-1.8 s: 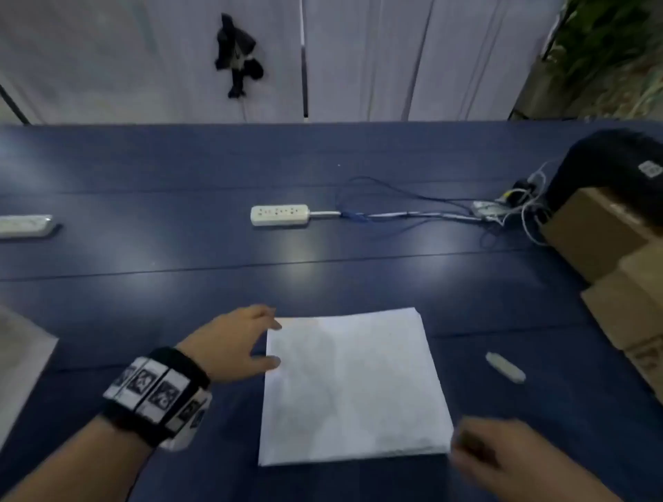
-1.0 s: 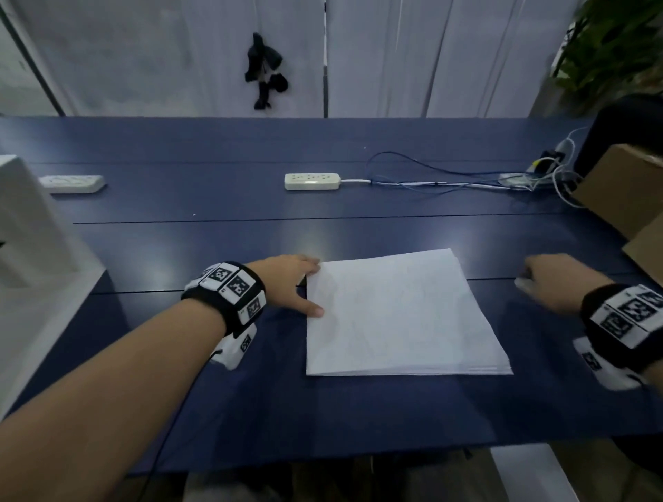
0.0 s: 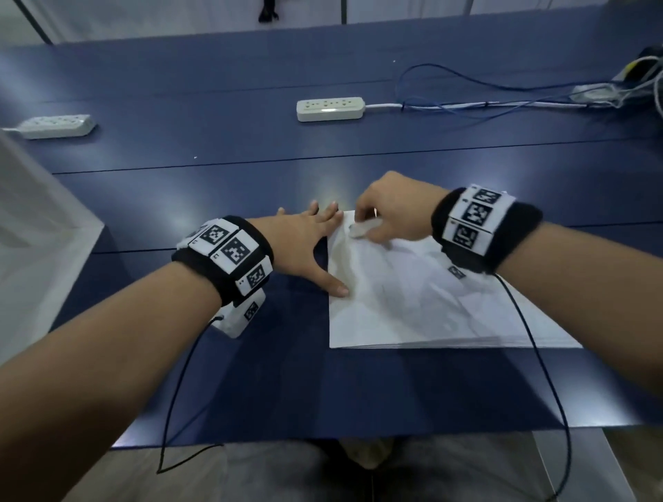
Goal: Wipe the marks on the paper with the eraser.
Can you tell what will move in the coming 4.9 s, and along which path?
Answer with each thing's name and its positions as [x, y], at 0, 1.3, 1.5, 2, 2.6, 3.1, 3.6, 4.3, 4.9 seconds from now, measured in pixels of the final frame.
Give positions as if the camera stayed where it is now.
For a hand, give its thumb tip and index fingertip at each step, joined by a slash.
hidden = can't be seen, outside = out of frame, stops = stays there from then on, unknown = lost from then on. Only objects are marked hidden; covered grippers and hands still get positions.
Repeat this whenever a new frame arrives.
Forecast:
white eraser: [364, 227] [367, 224] [369, 251] [364, 218] [371, 259] [369, 229] [371, 219] [372, 217] [375, 257]
right hand: [363, 236]/[361, 227] [369, 232]/[362, 220] [369, 258]/[363, 252] [367, 225]/[360, 220] [375, 267]/[370, 259] [375, 233]/[369, 229] [365, 224]/[379, 221] [369, 219]/[378, 215] [379, 252]/[381, 250]

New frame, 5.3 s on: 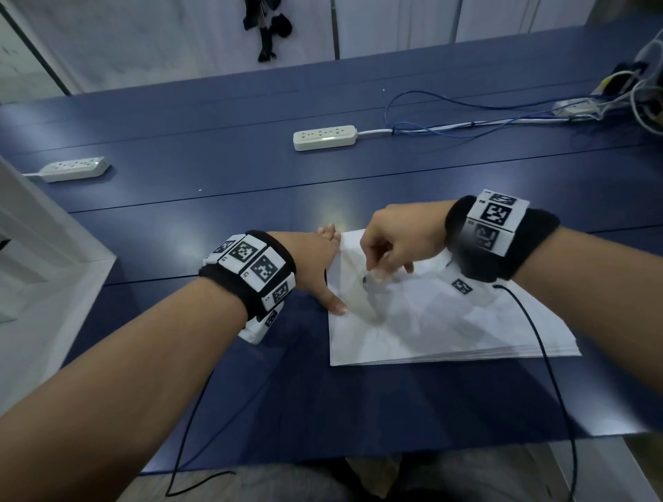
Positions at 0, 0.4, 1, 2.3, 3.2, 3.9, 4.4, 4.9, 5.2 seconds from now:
white eraser: [374, 275] [373, 275] [374, 233] [377, 242] [389, 274] [393, 255] [392, 247] [394, 244] [396, 234]
right hand: [375, 274]/[379, 268] [377, 273]/[381, 268] [362, 241]/[376, 231] [368, 250]/[381, 242] [383, 278]/[393, 267] [383, 264]/[396, 255] [380, 258]/[394, 248] [383, 255]/[395, 247] [383, 243]/[397, 237]

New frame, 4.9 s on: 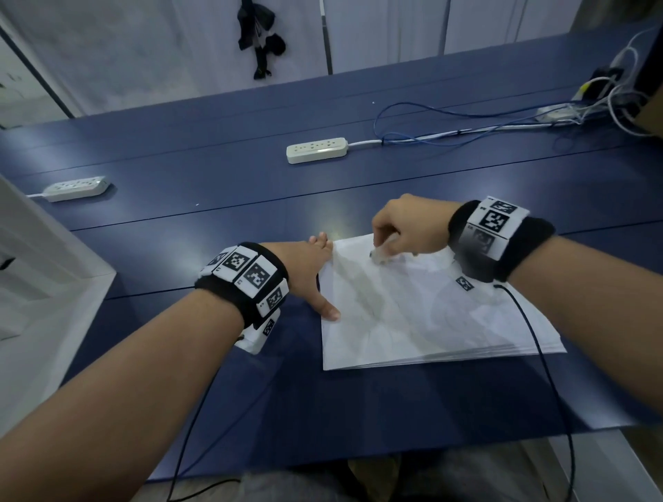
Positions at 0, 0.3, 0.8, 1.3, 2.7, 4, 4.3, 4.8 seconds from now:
white eraser: [382, 249] [384, 240] [383, 269] [390, 237] [384, 242] [353, 342] [351, 319] [354, 337]
left hand: [337, 316]/[330, 235] [337, 316]/[331, 235] [337, 316]/[329, 236] [337, 316]/[330, 235] [337, 314]/[331, 235] [339, 357]/[340, 276] stops
right hand: [372, 261]/[384, 252] [372, 250]/[385, 243] [373, 280]/[383, 270] [378, 245]/[389, 237] [373, 250]/[384, 243] [352, 342]/[348, 338] [350, 321]/[348, 319] [347, 340]/[350, 331]

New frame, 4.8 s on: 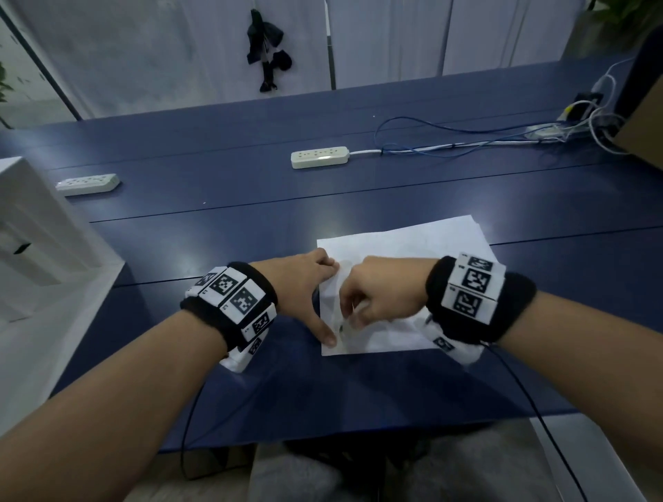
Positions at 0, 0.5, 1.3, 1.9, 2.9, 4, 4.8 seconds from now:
white eraser: [351, 323] [359, 285] [354, 301] [350, 295] [363, 323] [372, 324] [377, 324]
right hand: [345, 325]/[347, 319] [354, 287]/[355, 286] [354, 303]/[351, 302] [344, 299]/[350, 295] [358, 324]/[358, 320] [368, 323]/[368, 319] [373, 328]/[373, 326]

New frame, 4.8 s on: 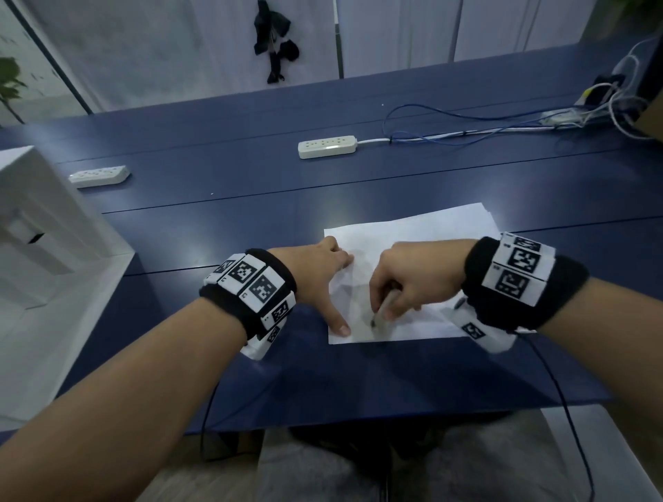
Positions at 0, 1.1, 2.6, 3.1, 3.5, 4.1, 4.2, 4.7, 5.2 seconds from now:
white eraser: [384, 313] [386, 313] [395, 311] [380, 269] [383, 266] [396, 303] [384, 274] [381, 279] [394, 306]
left hand: [348, 337]/[348, 262] [359, 334]/[345, 268] [359, 335]/[343, 274] [360, 335]/[343, 272] [359, 334]/[343, 273] [361, 335]/[350, 271] [361, 334]/[353, 271] [359, 334]/[352, 269] [357, 334]/[349, 276]
right hand: [381, 317]/[380, 315] [384, 318]/[385, 315] [395, 310]/[390, 311] [373, 275]/[381, 277] [376, 272]/[386, 274] [398, 300]/[390, 300] [388, 275]/[385, 280] [379, 281]/[382, 285] [398, 305]/[392, 307]

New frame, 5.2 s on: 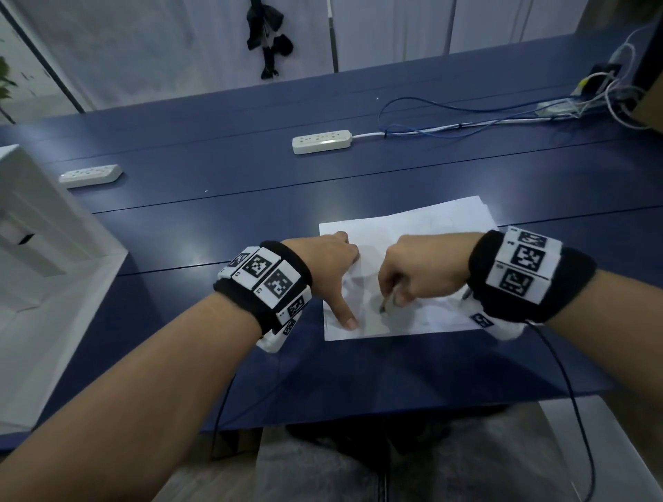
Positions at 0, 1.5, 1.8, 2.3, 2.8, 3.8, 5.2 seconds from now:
white eraser: [391, 301] [391, 306] [385, 257] [399, 303] [403, 311] [412, 276] [398, 253]
left hand: [353, 330]/[344, 271] [367, 329]/[346, 274] [367, 329]/[349, 271] [367, 330]/[348, 271] [367, 329]/[347, 273] [370, 330]/[364, 262] [368, 331]/[363, 262]
right hand: [395, 300]/[388, 302] [398, 301]/[397, 302] [380, 261]/[390, 259] [403, 294]/[398, 297] [408, 303]/[406, 303] [411, 281]/[415, 280] [390, 260]/[399, 256]

